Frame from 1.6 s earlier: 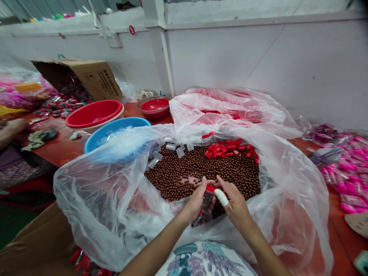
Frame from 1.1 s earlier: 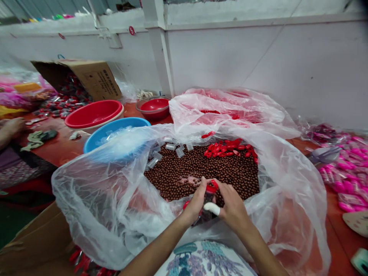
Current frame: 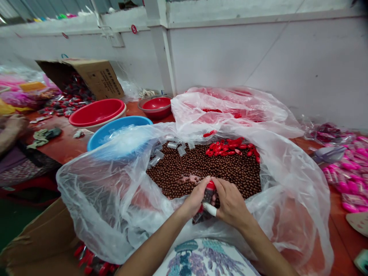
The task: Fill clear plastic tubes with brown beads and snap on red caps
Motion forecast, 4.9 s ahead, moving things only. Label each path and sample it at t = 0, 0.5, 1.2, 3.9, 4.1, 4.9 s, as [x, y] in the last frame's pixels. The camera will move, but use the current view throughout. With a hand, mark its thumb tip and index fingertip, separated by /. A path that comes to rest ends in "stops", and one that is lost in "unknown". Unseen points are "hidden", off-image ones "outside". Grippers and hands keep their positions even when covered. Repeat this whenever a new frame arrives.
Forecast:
clear plastic tube: [208, 195] [207, 196] [210, 212] hidden hidden hidden
red plastic cap: [210, 185] [209, 185] [211, 203] hidden hidden hidden
large translucent bag of brown beads: [195, 190] [195, 190] [195, 190] [220, 190] [219, 190] [232, 186]
left hand: [208, 178]/[218, 186] [205, 178]/[211, 176] [200, 225]/[206, 202] [140, 176]/[141, 179] unknown
right hand: [210, 202]/[211, 179] [210, 203]/[209, 180] [209, 214]/[207, 200] [204, 223]/[183, 209] [205, 226]/[182, 212] [206, 201]/[200, 199]

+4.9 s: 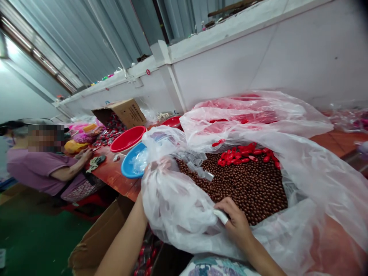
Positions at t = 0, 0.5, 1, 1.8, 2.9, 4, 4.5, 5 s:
large translucent bag of brown beads: [235, 195] [226, 203] [215, 198] [190, 188] stops
clear plastic tube: hidden hidden hidden [198, 179] [215, 185] [209, 186] [215, 192] [218, 197]
red plastic cap: hidden hidden hidden hidden hidden [235, 182] [231, 186] [227, 192]
right hand: [219, 213]/[212, 211] [215, 244]/[195, 232] [213, 246]/[194, 232] [246, 192]/[229, 182] [250, 178]/[234, 167] [233, 172]/[233, 167] [229, 179]/[226, 175] [225, 185]/[221, 181]

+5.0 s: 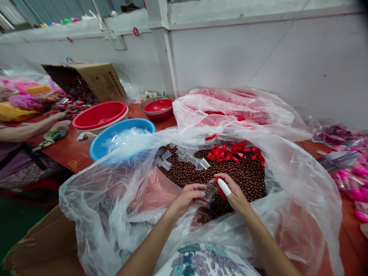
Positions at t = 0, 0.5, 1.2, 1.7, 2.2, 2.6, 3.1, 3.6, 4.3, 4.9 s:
clear plastic tube: [209, 192] [210, 194] [209, 192] [210, 194] [209, 194] [211, 196] [209, 195] [209, 197] stops
red plastic cap: [221, 189] [224, 189] [222, 189] [224, 186] [229, 186] [229, 193] [223, 186] [224, 185] [212, 186] [209, 189]
left hand: [206, 194]/[209, 188] [207, 195]/[209, 189] [210, 201]/[212, 187] [211, 207]/[212, 188] [209, 200]/[209, 190] [208, 203]/[210, 189] [206, 192]/[209, 188] [209, 196]/[211, 187] [212, 200]/[215, 192] [212, 198]/[215, 191]
right hand: [220, 182]/[215, 177] [224, 181]/[219, 177] [222, 184]/[217, 180] [225, 181]/[219, 177] [228, 179]/[223, 174] [225, 184]/[221, 178] [227, 186]/[227, 180] [228, 189]/[226, 182] [220, 198]/[214, 183] [220, 199]/[214, 190]

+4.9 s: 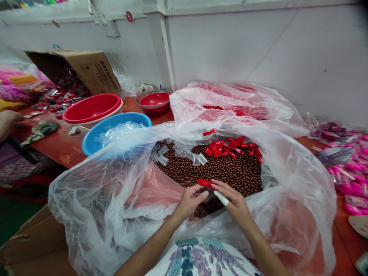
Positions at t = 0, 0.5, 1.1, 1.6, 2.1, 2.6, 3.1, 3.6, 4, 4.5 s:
clear plastic tube: [208, 194] [211, 193] [209, 196] [209, 199] [205, 206] [205, 213] [202, 213] stops
red plastic cap: [206, 184] [224, 173] [207, 185] [208, 188] [205, 195] [205, 201] [200, 205] stops
clear plastic tube: hidden hidden hidden hidden hidden hidden [195, 164] [200, 175] [207, 170] [210, 175]
red plastic cap: hidden hidden hidden hidden hidden hidden hidden [231, 157] [237, 173] [235, 172]
left hand: [209, 194]/[212, 186] [209, 194]/[212, 186] [211, 195]/[214, 188] [201, 181]/[214, 185] [207, 189]/[215, 189] [202, 183]/[204, 177] [196, 167]/[196, 162] [204, 176]/[204, 173] [210, 175]/[209, 168] [209, 180]/[210, 171]
right hand: [217, 195]/[211, 186] [228, 183]/[228, 172] [221, 196]/[214, 187] [209, 206]/[212, 185] [208, 210]/[207, 188] [208, 225]/[206, 199] [232, 162]/[222, 151] [230, 165]/[228, 159] [235, 180]/[236, 173] [236, 179]/[236, 169]

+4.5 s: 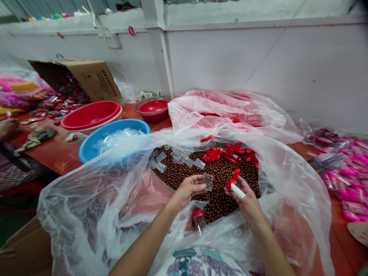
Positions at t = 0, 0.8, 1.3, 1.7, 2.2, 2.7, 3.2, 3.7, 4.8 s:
clear plastic tube: [208, 182] [207, 190] [209, 197] [212, 200] [211, 201] [213, 200] [211, 200] [204, 209] [203, 218]
red plastic cap: [232, 179] [228, 186] [222, 184] [214, 187] [210, 188] [212, 187] [208, 185] [206, 195] [202, 207]
left hand: [207, 187]/[208, 178] [204, 195]/[205, 185] [208, 202]/[209, 191] [212, 206]/[213, 195] [212, 204]/[213, 194] [216, 204]/[215, 192] [211, 202]/[210, 193] [204, 188]/[212, 194] [198, 175]/[201, 170]
right hand: [233, 186]/[234, 176] [227, 188]/[228, 182] [223, 189]/[227, 173] [218, 193]/[213, 182] [217, 194]/[212, 186] [219, 190]/[216, 183] [209, 206]/[213, 183] [209, 215]/[206, 195] [206, 231]/[203, 201]

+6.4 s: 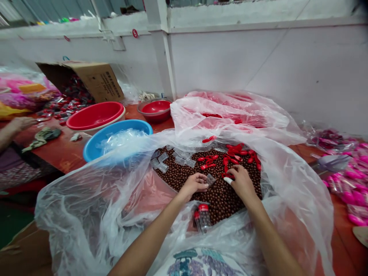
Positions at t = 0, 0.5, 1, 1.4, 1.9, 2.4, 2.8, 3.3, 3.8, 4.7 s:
clear plastic tube: [210, 180] [202, 187] [214, 182] [213, 182] [215, 186] [215, 188] [215, 192] stops
red plastic cap: [229, 176] [233, 182] [240, 188] [239, 190] [235, 191] [232, 183] [226, 183] [230, 183] [225, 187] [224, 187]
left hand: [209, 187]/[208, 179] [203, 192]/[203, 184] [214, 188]/[214, 181] [214, 186]/[215, 180] [214, 194]/[214, 181] [216, 198]/[217, 185] [216, 200]/[218, 190] stops
right hand: [228, 177]/[227, 174] [235, 185]/[232, 178] [240, 186]/[241, 176] [238, 188]/[238, 179] [235, 189]/[234, 178] [233, 186]/[231, 177] [229, 188]/[226, 177] [231, 188]/[229, 178] [228, 192]/[224, 182] [226, 191]/[221, 182]

